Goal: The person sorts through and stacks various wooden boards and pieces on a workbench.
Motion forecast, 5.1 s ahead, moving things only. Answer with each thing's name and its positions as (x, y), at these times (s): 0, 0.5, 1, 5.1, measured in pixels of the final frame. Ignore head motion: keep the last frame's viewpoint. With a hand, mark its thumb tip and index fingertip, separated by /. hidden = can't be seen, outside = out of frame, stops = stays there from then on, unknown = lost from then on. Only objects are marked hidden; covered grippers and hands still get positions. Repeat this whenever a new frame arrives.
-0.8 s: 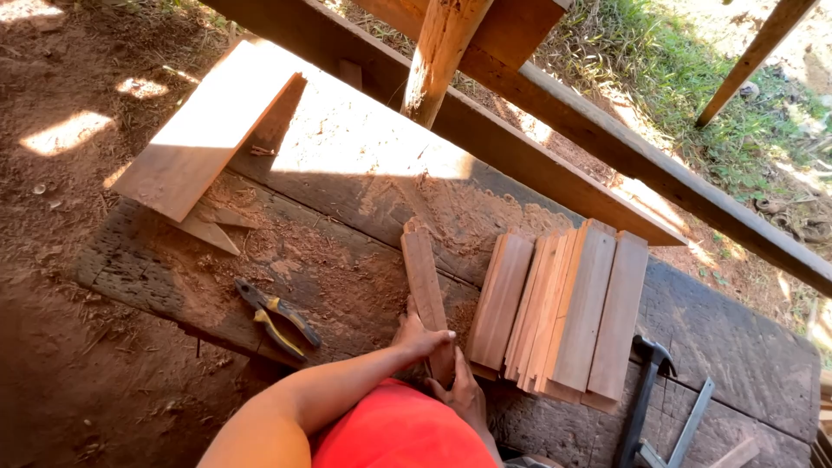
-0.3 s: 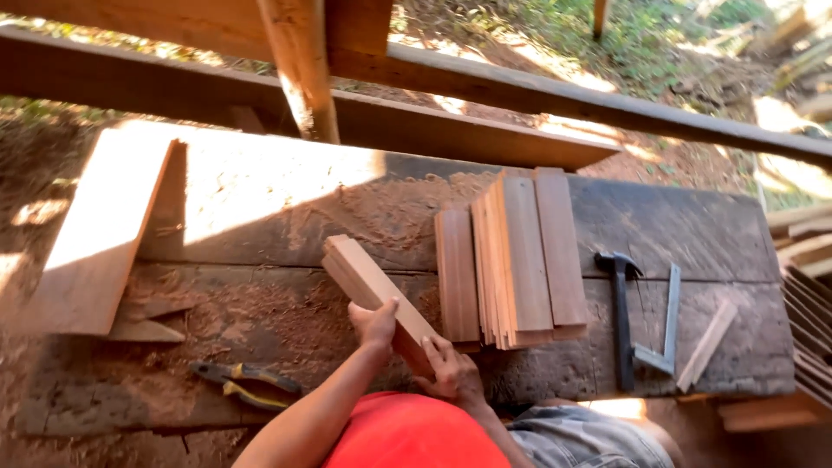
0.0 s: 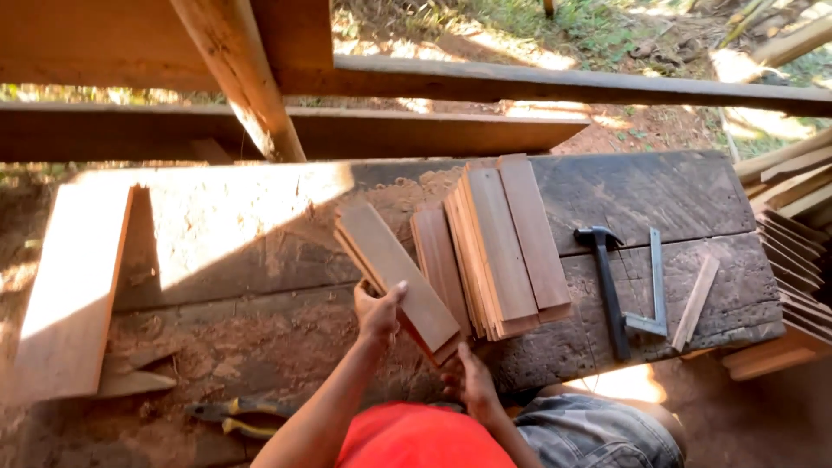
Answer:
small bundle of wooden slats: (399, 279) (444, 288) (444, 287) (467, 288)
left hand: (401, 286)/(375, 278) (439, 287)/(418, 278) (445, 271)/(428, 271) unknown

